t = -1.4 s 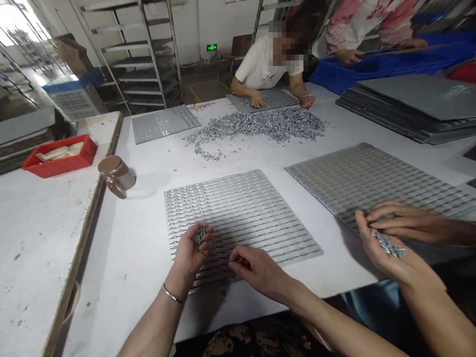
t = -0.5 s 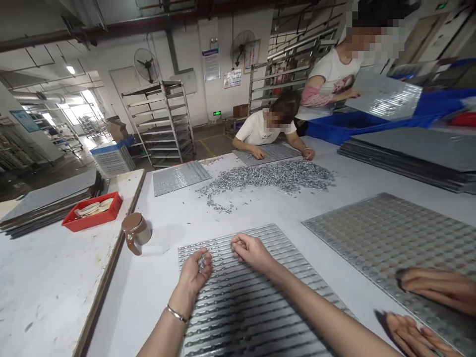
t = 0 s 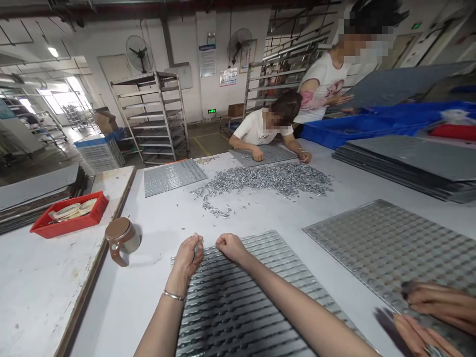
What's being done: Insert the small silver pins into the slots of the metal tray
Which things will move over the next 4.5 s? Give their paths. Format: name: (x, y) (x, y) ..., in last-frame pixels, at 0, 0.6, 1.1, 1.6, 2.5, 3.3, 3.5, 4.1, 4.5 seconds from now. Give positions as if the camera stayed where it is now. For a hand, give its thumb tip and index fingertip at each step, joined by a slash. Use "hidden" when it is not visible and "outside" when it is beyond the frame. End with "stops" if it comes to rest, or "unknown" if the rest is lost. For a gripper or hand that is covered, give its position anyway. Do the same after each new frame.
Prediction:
handful of small silver pins: (196, 251) (204, 258) (207, 259) (206, 265) (201, 261) (204, 256) (202, 253) (209, 258) (212, 262)
left hand: (201, 231)/(201, 238) (211, 243)/(209, 248) (214, 248)/(217, 246) (217, 248)/(214, 254) (211, 248)/(209, 249) (211, 243)/(211, 245) (205, 241)/(204, 242) (214, 247)/(215, 246) (218, 248)/(216, 252)
right hand: (220, 246)/(217, 247) (214, 243)/(215, 243) (213, 250)/(213, 253) (215, 248)/(216, 249) (222, 249)/(219, 250) (224, 241)/(224, 245) (223, 252)/(224, 255) (222, 249)/(222, 251) (216, 251)/(220, 255)

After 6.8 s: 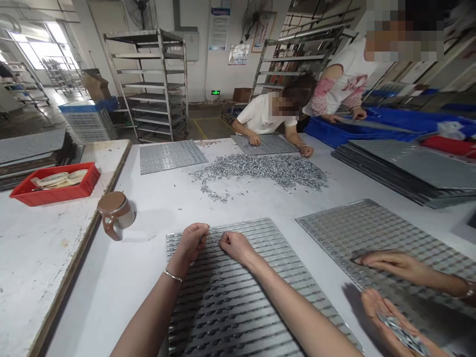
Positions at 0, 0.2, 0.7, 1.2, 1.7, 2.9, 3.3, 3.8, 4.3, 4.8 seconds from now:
handful of small silver pins: (201, 241) (203, 244) (198, 234) (201, 234) (197, 233) (206, 249) (204, 242) (215, 248) (215, 251) (207, 242)
left hand: (210, 226)/(207, 229) (216, 232)/(214, 232) (208, 225)/(204, 224) (204, 222)/(204, 222) (204, 222)/(199, 223) (220, 236)/(217, 240) (214, 230)/(212, 233) (220, 226)/(227, 238) (225, 235)/(225, 243) (216, 228)/(212, 232)
right hand: (223, 244)/(223, 246) (222, 235)/(222, 239) (227, 238)/(229, 240) (236, 253)/(232, 251) (234, 249)/(231, 255) (225, 245)/(228, 251) (228, 253)/(227, 259) (224, 249)/(218, 248) (229, 248)/(230, 253) (230, 259)/(229, 264)

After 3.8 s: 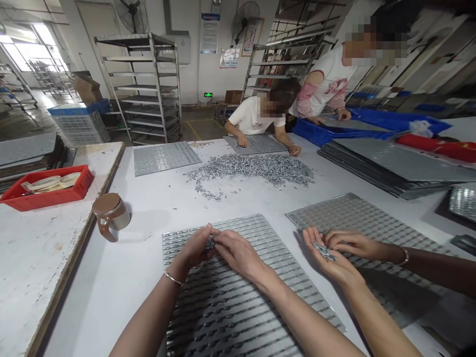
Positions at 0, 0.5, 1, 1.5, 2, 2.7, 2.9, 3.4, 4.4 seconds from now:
handful of small silver pins: (210, 244) (210, 247) (202, 239) (210, 249) (204, 245) (201, 238) stops
left hand: (215, 222)/(221, 235) (219, 231)/(219, 239) (210, 225)/(207, 230) (222, 232)/(220, 236) (215, 228)/(210, 233) (210, 225)/(205, 229) (210, 225)/(205, 229) (213, 228)/(210, 230) (213, 223)/(208, 234)
right hand: (219, 244)/(213, 244) (224, 244)/(225, 249) (225, 255)/(224, 260) (222, 239)/(221, 242) (223, 248)/(224, 253) (228, 259)/(227, 266) (229, 257)/(227, 263) (225, 258)/(227, 262) (228, 262)/(228, 271)

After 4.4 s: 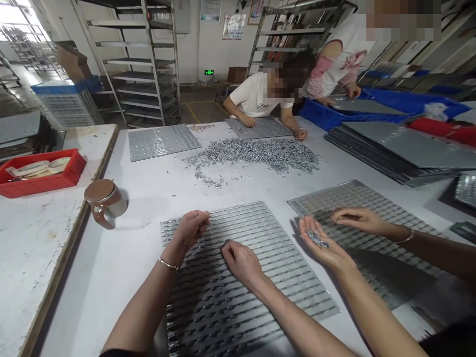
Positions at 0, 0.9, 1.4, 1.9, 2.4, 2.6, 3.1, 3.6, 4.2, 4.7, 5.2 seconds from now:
handful of small silver pins: (199, 229) (232, 312) (253, 311) (227, 301) (229, 303) (228, 303) (226, 302) (226, 298) (222, 297) (233, 301) (221, 297)
left hand: (212, 211)/(206, 222) (232, 285)/(237, 286) (253, 290)/(253, 294) (227, 282)/(224, 276) (228, 281)/(225, 273) (229, 279)/(226, 287) (230, 280)/(224, 280) (233, 282)/(229, 285) (223, 278)/(221, 277) (236, 283)/(231, 291) (223, 278)/(217, 277)
right hand: (226, 248)/(226, 257) (241, 318)/(235, 322) (256, 293)/(245, 295) (235, 259)/(235, 266) (225, 254)/(224, 259) (224, 253)/(224, 258) (224, 253)/(224, 258) (236, 277)/(235, 282) (228, 260)/(228, 263) (239, 277)/(241, 286) (227, 264)/(229, 273)

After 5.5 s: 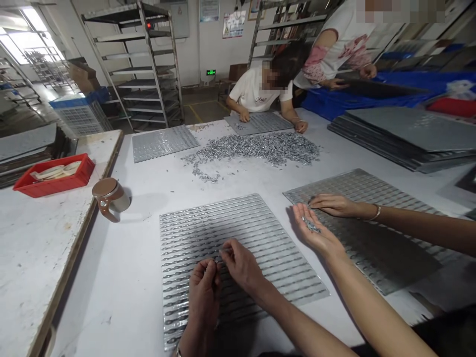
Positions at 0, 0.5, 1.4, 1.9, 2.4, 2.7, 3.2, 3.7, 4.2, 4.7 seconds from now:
handful of small silver pins: (213, 279) (205, 276) (211, 277) (211, 276) (224, 290) (232, 299) (204, 288) (208, 290) (219, 301) (209, 291)
left hand: (216, 261)/(215, 265) (207, 257)/(206, 263) (212, 260)/(210, 265) (211, 259)/(213, 262) unknown
right hand: (222, 251)/(223, 256) (225, 255)/(227, 264) (219, 254)/(223, 263) (225, 250)/(226, 255) (247, 295)/(247, 307) (245, 283)/(245, 290) (231, 266)/(229, 272) (225, 263)/(226, 263) (227, 298)/(227, 304) (236, 268)/(237, 276)

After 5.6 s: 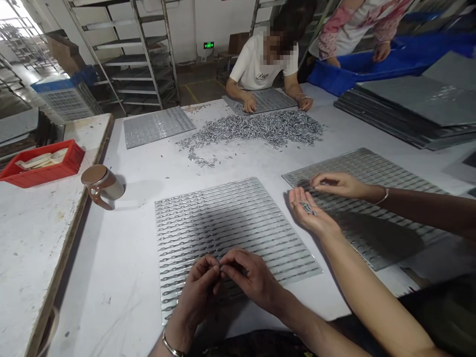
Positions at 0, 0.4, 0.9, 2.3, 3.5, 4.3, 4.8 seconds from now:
handful of small silver pins: (212, 277) (211, 273) (200, 271) (221, 298) (191, 268) (196, 270) (218, 281)
left hand: (219, 265)/(216, 270) (224, 267)/(219, 275) (204, 256)/(203, 253) (240, 293)/(233, 301) (193, 250)/(190, 253) (198, 249)/(205, 251) (217, 262)/(230, 268)
right hand: (225, 265)/(223, 267) (229, 272)/(229, 277) (229, 259)/(228, 264) (243, 288)/(240, 294) (227, 257)/(229, 261) (227, 253)/(229, 258) (232, 282)/(232, 293)

